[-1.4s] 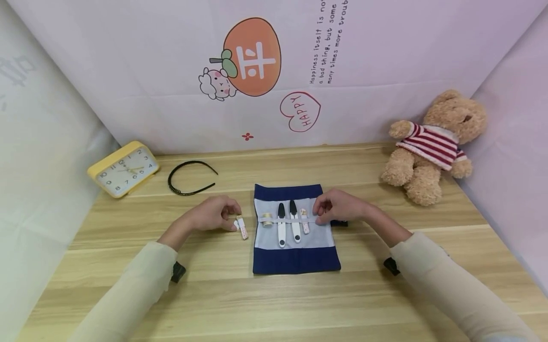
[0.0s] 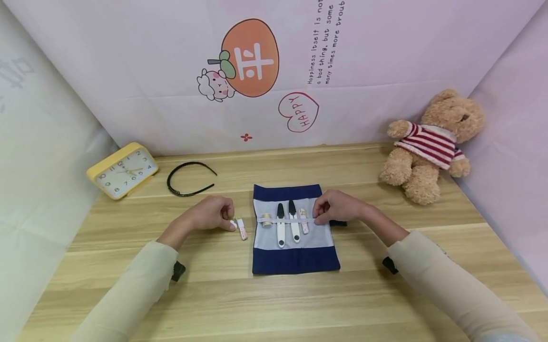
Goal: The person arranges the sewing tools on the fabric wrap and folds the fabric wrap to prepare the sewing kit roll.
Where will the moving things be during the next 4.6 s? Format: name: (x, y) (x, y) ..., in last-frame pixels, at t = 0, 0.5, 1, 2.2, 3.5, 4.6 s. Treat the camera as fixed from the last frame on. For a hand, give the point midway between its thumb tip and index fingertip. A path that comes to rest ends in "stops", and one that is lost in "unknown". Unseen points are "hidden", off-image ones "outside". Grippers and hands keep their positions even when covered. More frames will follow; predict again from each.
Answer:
small white needle threader: (234, 223) (235, 215) (251, 206) (293, 198) (311, 213) (313, 221)
left hand: (238, 224) (237, 212) (253, 202) (296, 196) (318, 209) (318, 215)

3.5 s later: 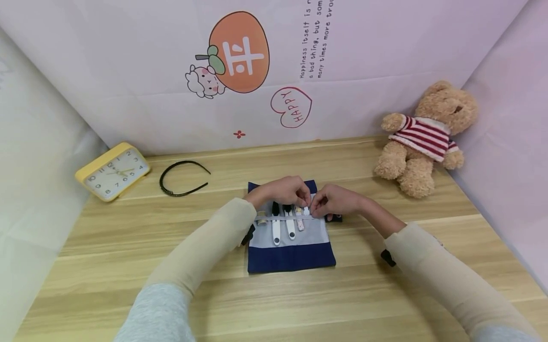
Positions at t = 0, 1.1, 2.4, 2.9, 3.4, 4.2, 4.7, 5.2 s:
left hand: (313, 206) (313, 211) (282, 197) (252, 209) (237, 220) (240, 223) (241, 222) (242, 218)

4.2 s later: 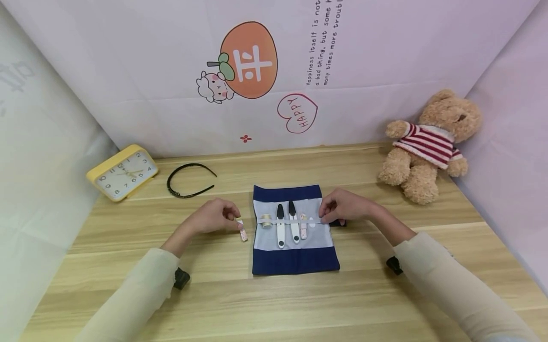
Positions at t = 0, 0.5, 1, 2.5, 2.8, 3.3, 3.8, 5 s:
pink patterned sewing clip: (241, 229) (242, 228) (242, 226) (289, 197) (298, 196) (306, 195) (314, 198) (320, 214)
left hand: (246, 224) (246, 223) (248, 220) (297, 189) (305, 188) (312, 186) (318, 190) (325, 207)

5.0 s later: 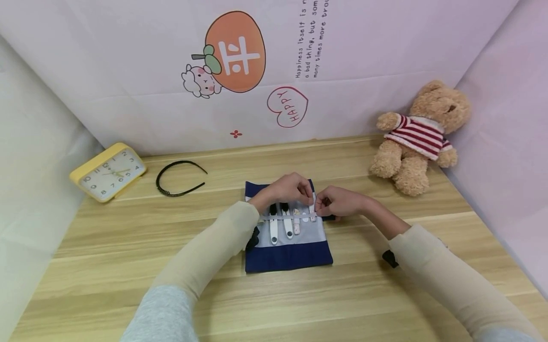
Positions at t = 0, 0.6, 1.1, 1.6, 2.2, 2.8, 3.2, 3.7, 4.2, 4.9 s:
navy and light blue fabric wrap: (287, 226) (287, 226) (287, 226) (287, 226) (285, 226) (281, 220) (279, 216) (278, 211) (273, 209) (270, 205)
pink patterned sewing clip: (296, 222) (296, 222) (296, 222) (296, 222) (296, 222) (290, 213) (288, 208) (286, 202) (280, 198) (274, 195)
small white needle threader: (305, 219) (305, 219) (305, 219) (305, 219) (304, 218) (298, 208) (294, 202) (288, 195) (279, 191) (272, 188)
pink patterned sewing clip: (312, 209) (312, 213) (312, 214) (312, 214) (312, 214) (302, 202) (298, 195) (290, 189) (280, 183) (269, 181)
left hand: (317, 202) (317, 204) (287, 188) (253, 180) (251, 185) (239, 192) (234, 197) (232, 208) (232, 217) (231, 224)
right hand: (322, 214) (322, 215) (328, 219) (337, 240) (336, 254) (337, 234) (336, 221) (333, 204) (326, 188) (314, 179)

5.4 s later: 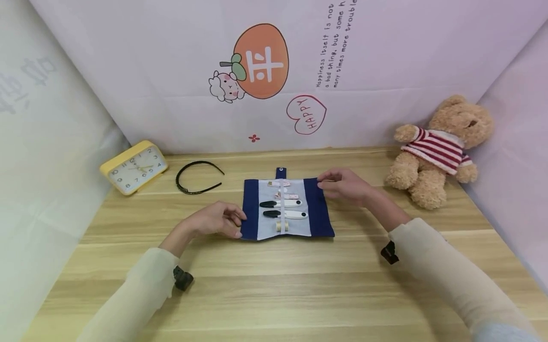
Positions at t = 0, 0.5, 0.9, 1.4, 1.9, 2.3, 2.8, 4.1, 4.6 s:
left hand: (248, 227) (253, 223) (271, 228) (274, 236) (272, 227) (273, 222) (277, 227) (285, 218) (285, 214)
right hand: (324, 184) (329, 188) (314, 218) (308, 234) (306, 228) (305, 222) (305, 219) (295, 216) (288, 216)

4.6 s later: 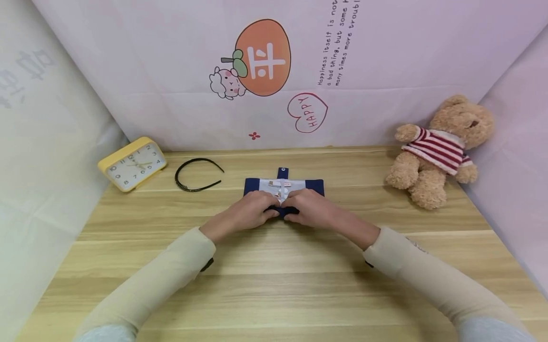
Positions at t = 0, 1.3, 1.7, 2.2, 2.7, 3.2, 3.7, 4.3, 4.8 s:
navy and light blue fabric wrap: (284, 199) (284, 194) (283, 193) (284, 191) (284, 188) stops
left hand: (285, 213) (284, 203) (284, 199) (285, 194) (284, 190) (285, 185) stops
right hand: (288, 215) (287, 203) (287, 200) (288, 195) (289, 189) (289, 185) (289, 184) (292, 169) (289, 165)

